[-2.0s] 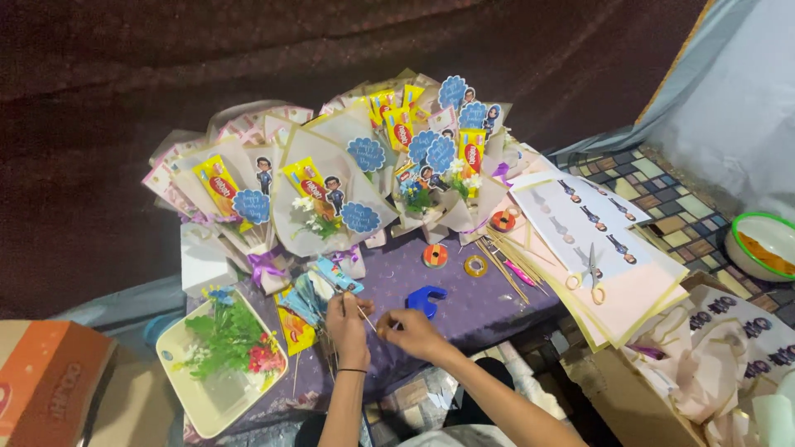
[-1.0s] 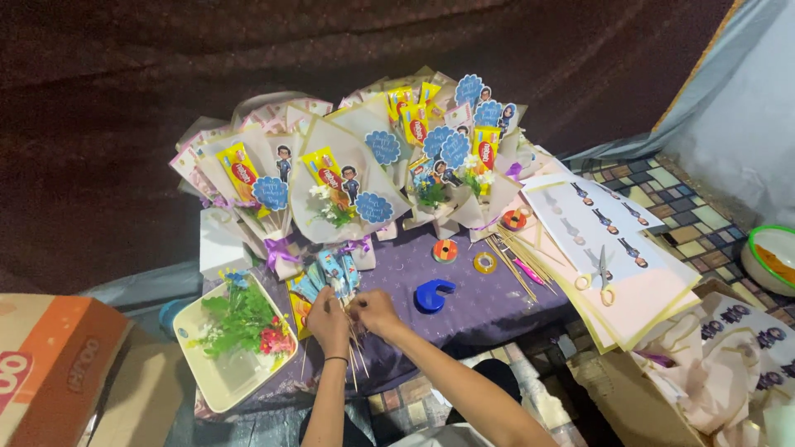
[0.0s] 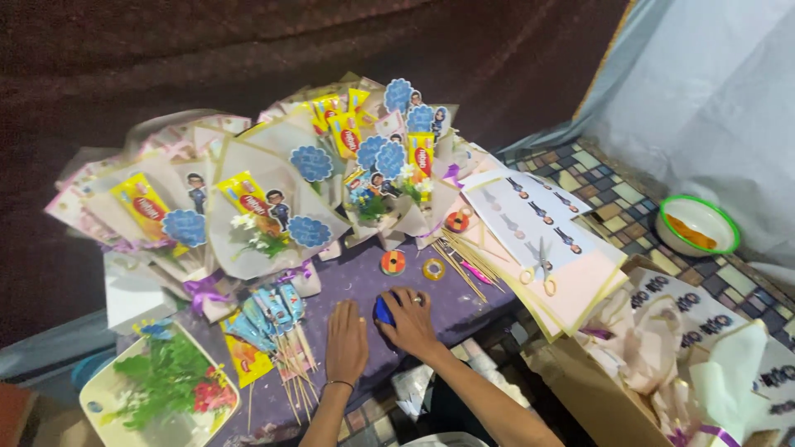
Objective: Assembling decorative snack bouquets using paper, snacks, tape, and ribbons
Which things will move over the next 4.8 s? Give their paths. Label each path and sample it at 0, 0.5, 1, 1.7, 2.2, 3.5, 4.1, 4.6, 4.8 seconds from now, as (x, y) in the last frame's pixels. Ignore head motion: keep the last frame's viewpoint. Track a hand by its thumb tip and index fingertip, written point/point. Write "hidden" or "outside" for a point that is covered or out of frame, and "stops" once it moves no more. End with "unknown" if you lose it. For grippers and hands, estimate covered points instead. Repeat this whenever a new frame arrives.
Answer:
blue tape dispenser: (386, 310) (435, 281) (425, 285) stops
paper bouquet wrapper with blue ribbon: hidden hidden hidden hidden hidden (487, 279) (528, 248) (571, 252) (571, 250)
pink paper bouquet wrapper with purple band: (615, 341) (615, 341) (615, 341) (615, 341) (615, 341) (615, 341) (615, 341) (586, 316) (588, 316)
left hand: (363, 323)/(354, 305) (363, 316)/(357, 311) (366, 313)/(355, 289) (410, 302)/(413, 297) (533, 316)/(538, 302) (466, 280)/(474, 251) (524, 293)/(510, 270) (573, 289)/(556, 285) (575, 287)/(563, 290)
right hand: (379, 322)/(382, 293) (392, 304)/(390, 275) (371, 311)/(371, 289) (443, 309)/(438, 297) (593, 329)/(606, 328) (509, 261)/(492, 256) (568, 273)/(565, 270) (589, 301)/(604, 294) (579, 291)/(611, 279)

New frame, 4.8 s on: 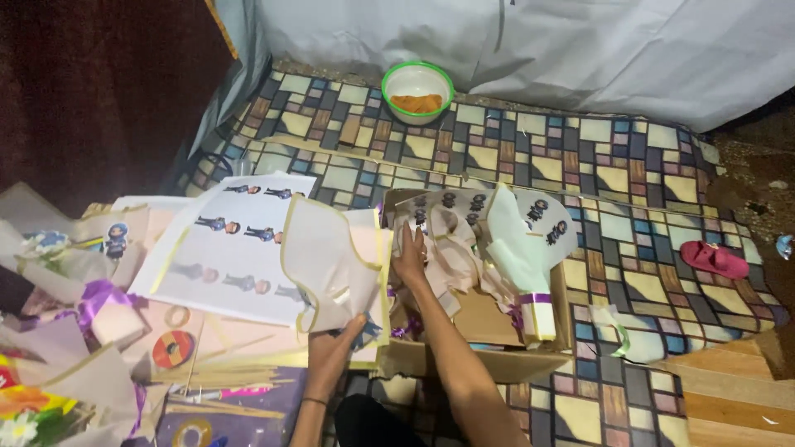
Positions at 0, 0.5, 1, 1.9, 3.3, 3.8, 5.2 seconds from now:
paper bouquet wrapper with blue ribbon: (333, 273) (342, 266) (288, 273) outside outside outside outside
pink paper bouquet wrapper with purple band: (410, 273) (416, 270) (419, 260) outside (199, 369) (182, 317) (202, 338)
left hand: (360, 321)/(356, 320) (367, 321)/(361, 311) (330, 339)/(311, 313) outside outside outside outside
right hand: (388, 255)/(405, 222) (423, 254)/(423, 251) (440, 205)/(440, 204) (147, 411)/(135, 413) (196, 395)/(253, 321) (215, 353)/(220, 285) outside

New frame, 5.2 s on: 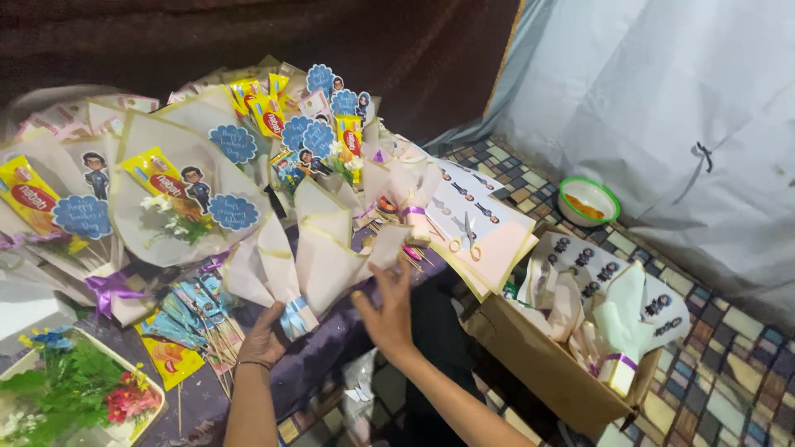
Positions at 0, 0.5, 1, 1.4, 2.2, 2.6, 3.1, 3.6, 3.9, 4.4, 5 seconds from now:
paper bouquet wrapper with blue ribbon: (276, 276) (287, 267) (339, 216) (432, 178) (384, 187) stops
flared gold-edged paper bouquet wrapper: (327, 255) (327, 255) (309, 209) (306, 223) (264, 258) (260, 254) (257, 249) (250, 248) (237, 247) (230, 253) (240, 251)
purple ribbon: hidden hidden hidden (316, 281) (266, 327) (295, 310) (289, 310) (281, 305) (277, 301) (272, 309) (275, 319)
left hand: (278, 311)/(286, 305) (300, 299)/(301, 295) (331, 278)/(330, 259) (297, 283)/(295, 259) (240, 310)/(278, 302) (239, 301)/(266, 290) (267, 308)/(261, 290) (273, 307)/(259, 285) (265, 305)/(258, 286) (263, 296)/(266, 293) (272, 299)/(274, 293)
right hand: (354, 299)/(370, 268) (306, 318)/(350, 252) (349, 275)/(369, 241) (420, 217)/(445, 203) (286, 280)/(277, 261) (287, 276)/(288, 259) (300, 280)/(295, 262) (295, 293)/(293, 277) (289, 302)/(286, 284) (288, 306)/(279, 293) (283, 305)/(279, 298)

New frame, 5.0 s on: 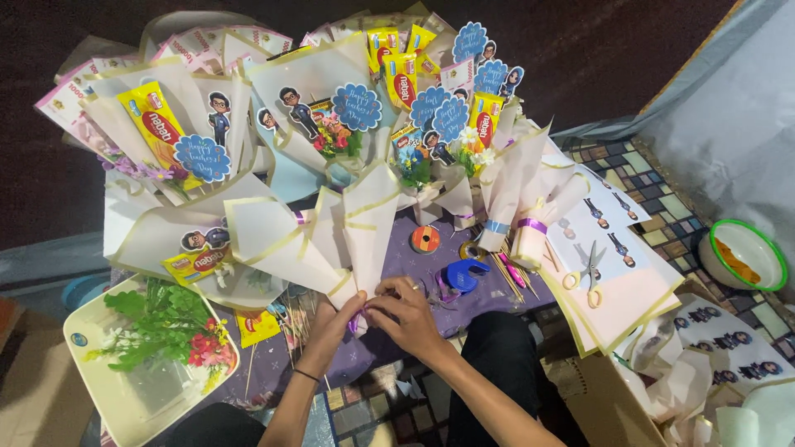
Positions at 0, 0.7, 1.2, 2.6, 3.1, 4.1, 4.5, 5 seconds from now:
flared gold-edged paper bouquet wrapper: (340, 242) (353, 238) (349, 235) (351, 233) (356, 232) (391, 218) (381, 221) (381, 221)
purple ribbon: (356, 322) (357, 302) (352, 300) (355, 312) (388, 323) (410, 285) (406, 287) (389, 305)
left hand: (359, 298)/(361, 288) (370, 312)/(346, 270) (361, 308)/(333, 262) (336, 293)/(345, 270) (360, 289)/(349, 270) (402, 281)/(350, 249) (384, 286)/(381, 265) (380, 296)/(382, 282)
right hand: (370, 312)/(368, 305) (373, 299)/(376, 295) (366, 296)/(362, 286) (375, 308)/(365, 297) (409, 312)/(399, 306) (430, 279)/(430, 273) (420, 285)/(417, 278) (402, 305)/(396, 295)

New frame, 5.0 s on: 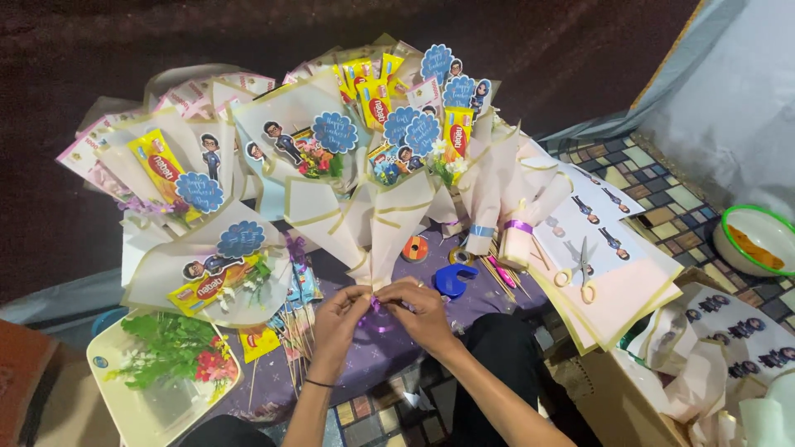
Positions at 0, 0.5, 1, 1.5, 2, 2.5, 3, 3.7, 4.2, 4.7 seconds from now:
purple ribbon: (375, 309) (367, 304) (369, 299) (379, 313) (376, 309) (390, 282) (376, 306) (376, 306) (380, 302) (380, 301)
left hand: (367, 302)/(369, 289) (349, 298)/(350, 289) (348, 300)/(348, 287) (370, 306)/(371, 302) (350, 305)/(352, 296) (354, 321)/(362, 322) (361, 318)/(368, 318) (355, 315)/(355, 310) (364, 315)/(362, 310) (367, 309)/(365, 306)
right hand: (387, 308)/(378, 299) (393, 300)/(387, 293) (396, 304)/(389, 282) (384, 305)/(381, 308) (398, 305)/(391, 308) (414, 281)/(410, 280) (386, 311)/(385, 297) (374, 336)/(375, 334) (383, 329)/(384, 330) (391, 322)/(395, 317)

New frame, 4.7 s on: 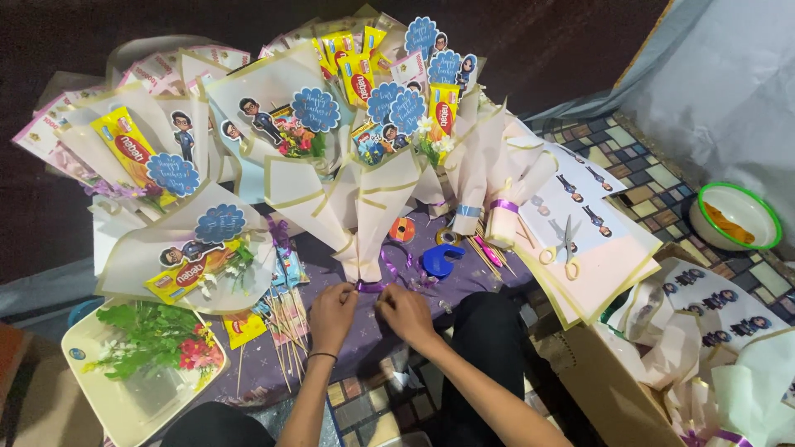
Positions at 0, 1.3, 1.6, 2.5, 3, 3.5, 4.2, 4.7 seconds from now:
flared gold-edged paper bouquet wrapper: (354, 216) (354, 216) (354, 216) (354, 216) (354, 216) (354, 219) (344, 232) (342, 251)
purple ribbon: (370, 287) (362, 288) (362, 281) (363, 280) (363, 274) (330, 282) (322, 327) (319, 328)
left hand: (356, 295)/(354, 292) (283, 278)/(314, 306) (360, 291)/(351, 271) (341, 290)/(340, 289) (349, 284)/(350, 268) (331, 283)/(332, 276) (322, 282)/(332, 289) (331, 288)/(334, 292)
right hand: (381, 307)/(386, 302) (386, 278)/(383, 281) (373, 290)/(371, 290) (390, 273)/(389, 274) (383, 270)/(380, 271) (362, 266)/(383, 243) (353, 289)/(367, 265) (360, 302)/(361, 278)

